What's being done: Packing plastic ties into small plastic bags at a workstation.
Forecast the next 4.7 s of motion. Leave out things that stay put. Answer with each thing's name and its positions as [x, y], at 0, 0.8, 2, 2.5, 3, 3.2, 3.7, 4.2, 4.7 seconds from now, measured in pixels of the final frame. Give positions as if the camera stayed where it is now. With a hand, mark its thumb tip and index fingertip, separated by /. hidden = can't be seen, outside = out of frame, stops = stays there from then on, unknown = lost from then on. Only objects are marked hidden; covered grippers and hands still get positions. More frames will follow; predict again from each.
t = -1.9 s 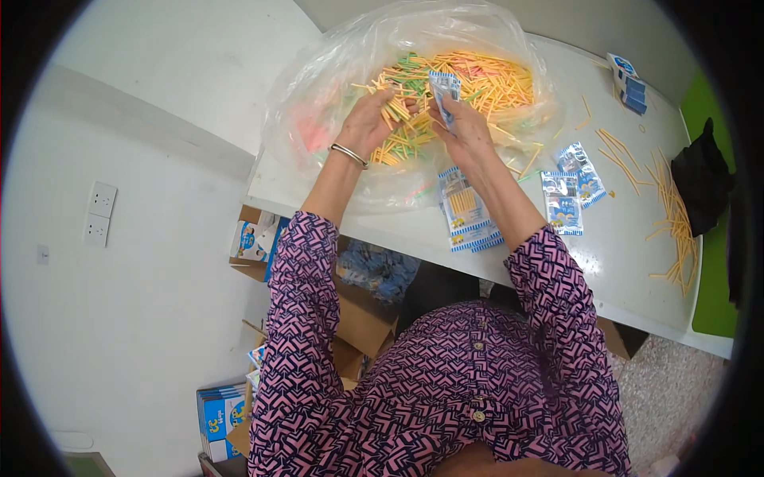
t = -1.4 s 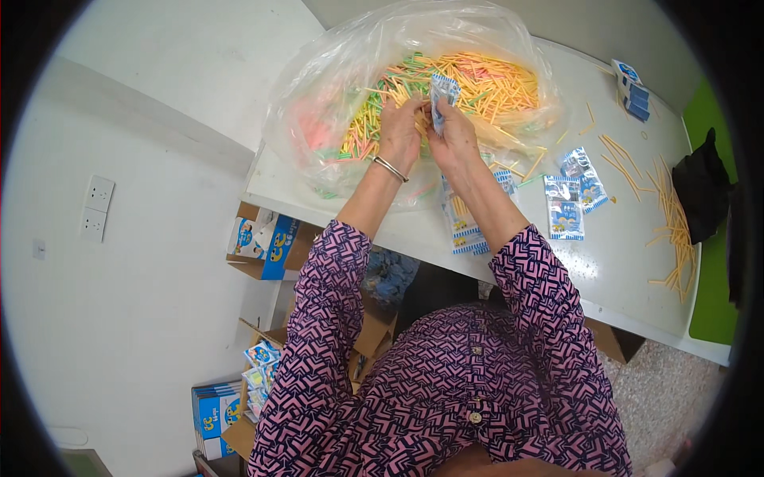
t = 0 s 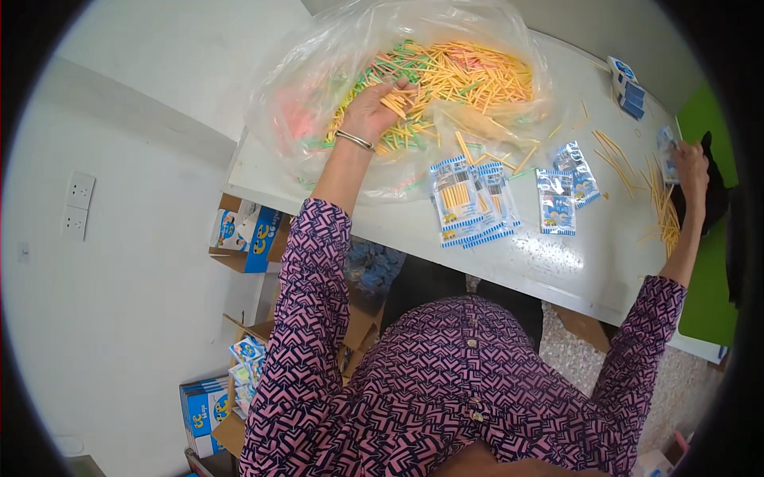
small blue-and-white plastic bag: [668, 155] [456, 94] [466, 113] [458, 128] [464, 137] [464, 140] [456, 138] [457, 132] [461, 128]
bunch of yellow plastic ties: [396, 103] [429, 106] [402, 91] [411, 84] [433, 99] [434, 109] [442, 107] [438, 98] [463, 131]
left hand: [390, 80]/[395, 80] [415, 70]/[429, 78] [398, 70]/[407, 74] [394, 56]/[410, 60] [417, 72]/[444, 82] [419, 84]/[447, 97] [434, 78]/[452, 89] [417, 66]/[430, 70] [426, 64]/[424, 58]
right hand: [678, 147]/[686, 155] [457, 91]/[444, 82] [470, 110]/[464, 112] [464, 130]/[461, 141] [470, 138]/[463, 148] [470, 144]/[462, 152] [463, 133]/[451, 138] [465, 129]/[454, 131] [471, 123]/[458, 121]

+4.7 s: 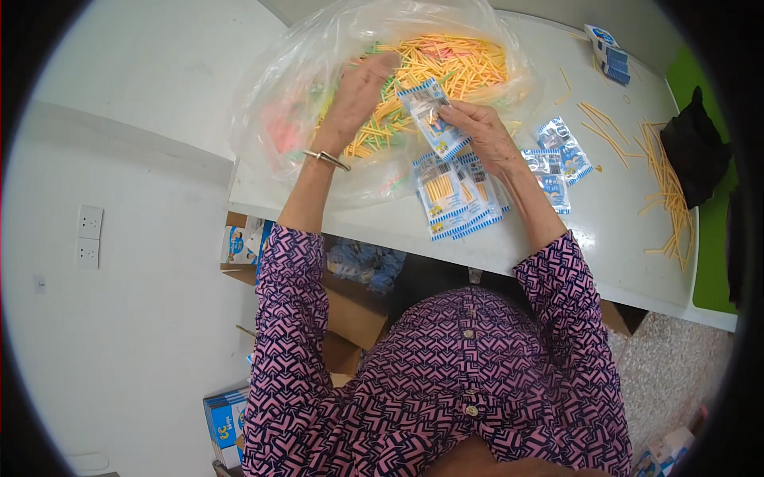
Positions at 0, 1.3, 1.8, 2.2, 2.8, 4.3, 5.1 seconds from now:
small blue-and-white plastic bag: [433, 119] [439, 183] [427, 200] stops
small blue-and-white plastic bag: [548, 181] [548, 181] [545, 179] [524, 159] [484, 161] [474, 144] [415, 76]
bunch of yellow plastic ties: [434, 122] [441, 187] [428, 200] stops
left hand: [388, 63]/[388, 57] [436, 170]/[445, 148] [471, 166]/[470, 136] [516, 156]/[511, 143] [480, 141]/[477, 138] [370, 78]/[370, 68] [399, 77]/[395, 81]
right hand: [443, 113]/[432, 113] [504, 162]/[509, 150] [551, 174]/[562, 170] [532, 163]/[529, 153] [497, 151]/[497, 152] [485, 136]/[482, 142] [423, 76]/[414, 71]

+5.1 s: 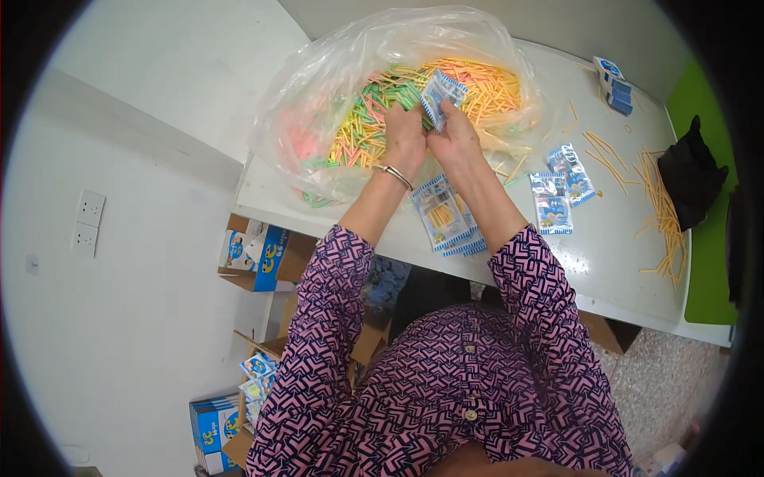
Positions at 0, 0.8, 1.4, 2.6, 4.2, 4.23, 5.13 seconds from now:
small blue-and-white plastic bag: [442, 98] [453, 113] [462, 144] [456, 147] [424, 221] stops
small blue-and-white plastic bag: [552, 203] [552, 203] [552, 203] [552, 203] [545, 201] [545, 200] [497, 189]
bunch of green plastic ties: [409, 101] [384, 87] [425, 94] [455, 156] [422, 223] stops
left hand: [420, 97]/[416, 100] [394, 88]/[398, 93] [435, 75]/[451, 92] [462, 137]/[466, 114] [493, 185]/[493, 159] [499, 185]/[498, 159] [492, 162]/[487, 154]
right hand: [443, 98]/[434, 93] [462, 108]/[455, 110] [470, 140]/[465, 148] [470, 152]/[458, 152] [552, 199]/[560, 196] [553, 198]/[559, 197] [506, 172]/[505, 176]

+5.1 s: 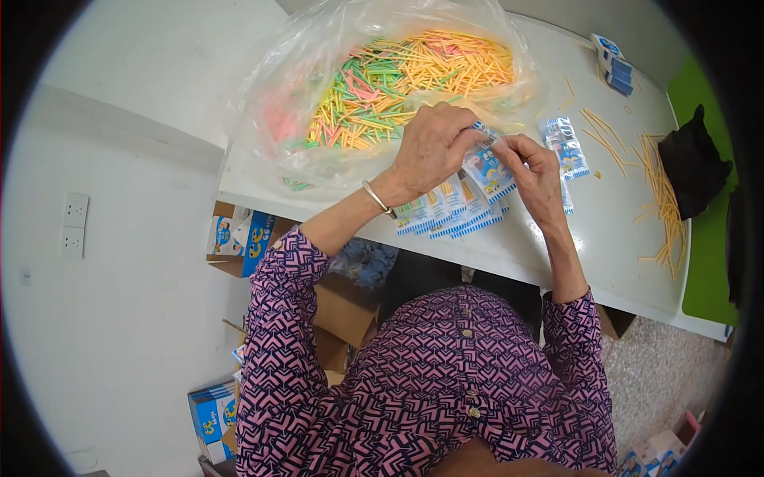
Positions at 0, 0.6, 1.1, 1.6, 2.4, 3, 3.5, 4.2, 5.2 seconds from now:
small blue-and-white plastic bag: [487, 167] [471, 149] [484, 136] [488, 133] [472, 126] [441, 47] [428, 77] [464, 140] [467, 145]
bunch of green plastic ties: hidden hidden hidden hidden [370, 80] [400, 88] [409, 110] [420, 79] [432, 82]
left hand: [481, 137]/[476, 129] [442, 102]/[442, 102] [378, 75]/[388, 59] [382, 83]/[384, 68] [387, 81]/[388, 85] [413, 87]/[419, 90] [424, 107]/[430, 111] [434, 63]/[453, 86] [450, 78]/[470, 95]
right hand: [498, 148]/[497, 152] [487, 142]/[485, 154] [501, 129]/[494, 143] [502, 125]/[497, 140] [487, 120]/[482, 136] [456, 50]/[439, 51] [442, 70]/[436, 81] [476, 134]/[469, 144] [477, 136]/[470, 141]

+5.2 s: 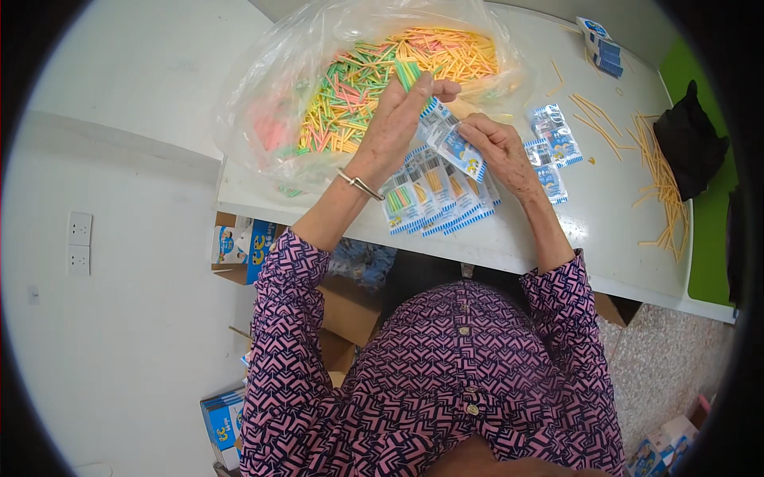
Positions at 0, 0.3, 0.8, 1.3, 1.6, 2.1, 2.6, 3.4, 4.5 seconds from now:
small blue-and-white plastic bag: [451, 141] [455, 135] [445, 129] [468, 116] [467, 116] [459, 124] [453, 130] [415, 189] [416, 190]
small blue-and-white plastic bag: [547, 172] [547, 172] [547, 172] [547, 172] [547, 172] [547, 172] [547, 172] [537, 172] [495, 144]
bunch of green plastic ties: [412, 81] [419, 90] [449, 136] [469, 125] [468, 125] [461, 131] [455, 139] [411, 192] [416, 192]
left hand: [428, 76]/[452, 90] [438, 87]/[458, 98] [443, 106]/[444, 95] [385, 100]/[388, 94] [393, 117]/[386, 112] [380, 79]/[375, 71] [439, 88]/[434, 75] [401, 170]/[401, 150] [482, 119]/[480, 113]
right hand: [462, 131]/[457, 136] [465, 126]/[457, 127] [463, 122]/[452, 116] [474, 124]/[464, 124] [470, 124]/[460, 123] [465, 130]/[456, 134] [458, 139]/[448, 141] [541, 172]/[559, 168] [502, 132]/[506, 130]

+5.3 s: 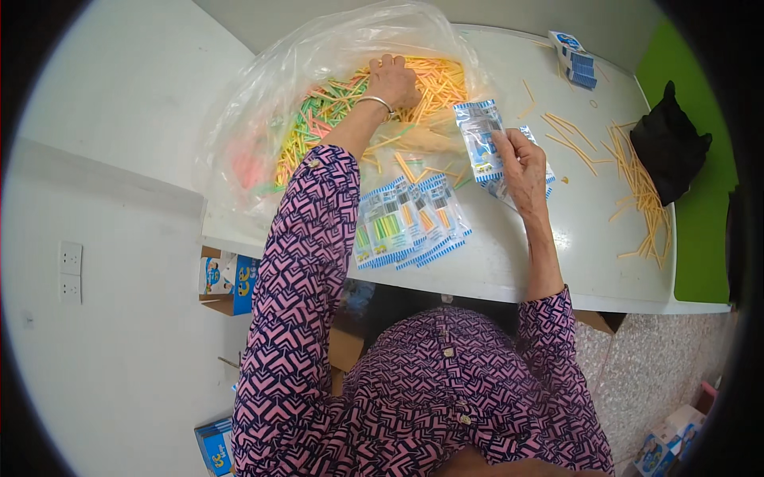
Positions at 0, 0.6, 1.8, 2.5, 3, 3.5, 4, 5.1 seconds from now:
small blue-and-white plastic bag: [482, 141] [485, 136] [415, 54] [448, 115] [454, 118] [463, 113] [467, 106] [452, 122]
bunch of orange and pink plastic ties: hidden hidden [424, 108] [381, 48] [418, 81] [465, 126] [469, 120] [452, 134]
left hand: [414, 92]/[407, 80] [406, 88]/[403, 81] [438, 100]/[446, 111] [385, 29]/[407, 44] [436, 74]/[452, 90] [412, 105]/[401, 97] [385, 78]/[370, 76] [406, 84]/[394, 98]
right hand: [498, 135]/[504, 157] [495, 131]/[500, 152] [422, 58]/[411, 65] [456, 115]/[455, 128] [459, 119]/[452, 128] [476, 119]/[466, 125] [485, 111]/[474, 116] [462, 123]/[455, 128]

